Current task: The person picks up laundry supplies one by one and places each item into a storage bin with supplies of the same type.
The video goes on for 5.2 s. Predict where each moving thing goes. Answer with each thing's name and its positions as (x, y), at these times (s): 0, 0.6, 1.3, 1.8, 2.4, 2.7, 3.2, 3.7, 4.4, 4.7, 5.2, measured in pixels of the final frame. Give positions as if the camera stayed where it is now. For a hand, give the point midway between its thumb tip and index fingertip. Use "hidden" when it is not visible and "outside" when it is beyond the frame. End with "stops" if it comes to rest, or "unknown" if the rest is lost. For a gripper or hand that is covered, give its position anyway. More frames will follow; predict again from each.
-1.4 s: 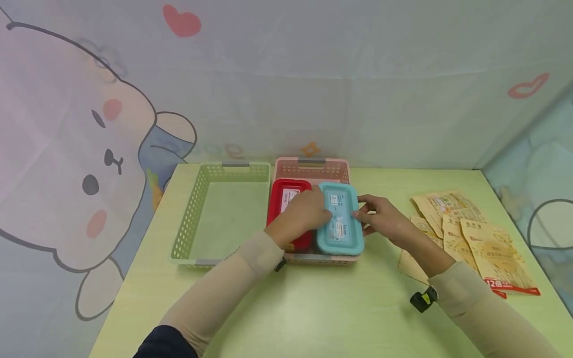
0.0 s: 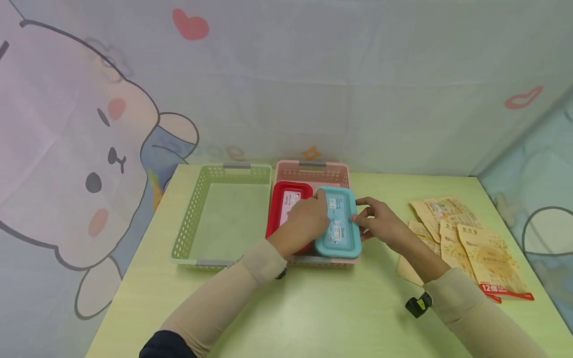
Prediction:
left hand: (321, 208) (319, 207) (321, 208) (337, 203) (342, 197) (345, 195) (366, 207) (403, 230) (425, 229) (421, 225) (416, 222)
right hand: (346, 209) (345, 208) (344, 208) (353, 202) (366, 198) (371, 193) (390, 180) (405, 181) (423, 196) (422, 208) (422, 224)

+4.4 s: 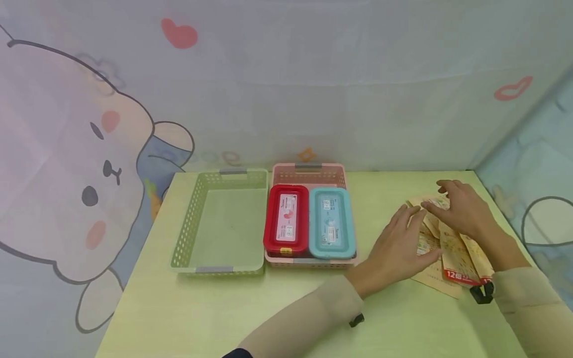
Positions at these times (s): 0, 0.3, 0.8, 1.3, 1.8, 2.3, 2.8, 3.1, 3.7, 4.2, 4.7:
yellow pouch with red stripe: (437, 214) (437, 214) (437, 214) (447, 212) (438, 214) (430, 222) (429, 225) (428, 227) (439, 230) (430, 223) (429, 218)
left hand: (423, 225) (419, 222) (414, 220) (408, 222) (407, 226) (402, 234) (402, 232) (403, 233) (407, 227) (401, 220) (390, 215)
right hand: (419, 193) (420, 204) (420, 220) (422, 229) (416, 232) (424, 241) (427, 235) (426, 233) (432, 227) (432, 219) (439, 214)

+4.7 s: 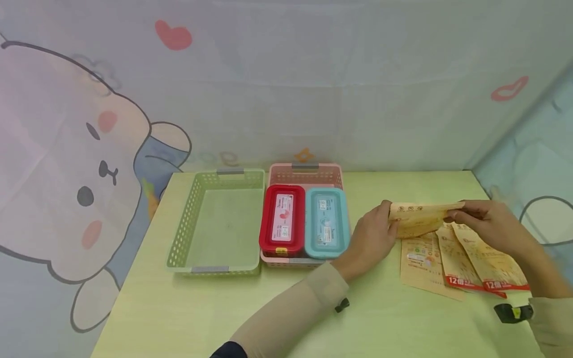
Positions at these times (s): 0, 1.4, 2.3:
yellow pouch with red stripe: (422, 218) (401, 197) hidden
left hand: (386, 215) (366, 192) unknown
right hand: (436, 213) (422, 190) unknown

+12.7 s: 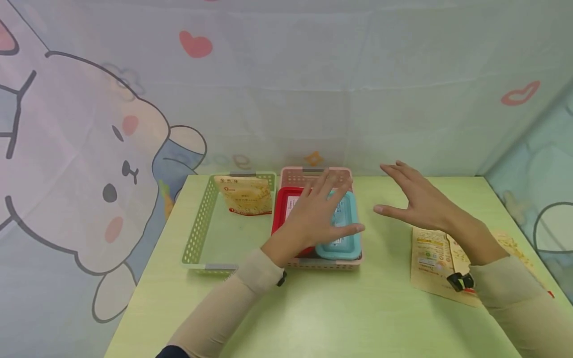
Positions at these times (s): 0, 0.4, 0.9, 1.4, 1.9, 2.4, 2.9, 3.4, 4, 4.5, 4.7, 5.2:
yellow pouch with red stripe: (433, 259) (433, 259) (433, 259) (433, 259) (433, 259) (433, 259) (433, 261) (434, 262) (421, 264) (421, 265) (422, 261) (427, 259)
left hand: (350, 200) (363, 208) (391, 232) (405, 259) (406, 271) (399, 262) (404, 270) (398, 272) (381, 279) (383, 279) (383, 276) (392, 263)
right hand: (371, 186) (382, 189) (393, 194) (395, 212) (402, 226) (410, 243) (414, 249) (411, 248) (407, 248) (407, 253) (405, 259) (413, 260)

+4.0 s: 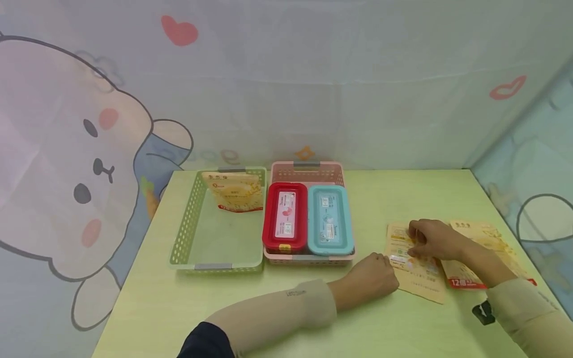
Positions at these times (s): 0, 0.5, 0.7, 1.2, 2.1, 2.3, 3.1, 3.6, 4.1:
yellow pouch with red stripe: (414, 259) (413, 259) (415, 256) (421, 254) (408, 227) (404, 228) (402, 207) (402, 193) (398, 194)
left hand: (373, 273) (375, 273) (375, 270) (384, 257) (375, 223) (371, 212) (368, 202) (363, 191) (359, 189)
right hand: (398, 242) (399, 247) (397, 253) (404, 254) (422, 226) (420, 216) (420, 196) stops

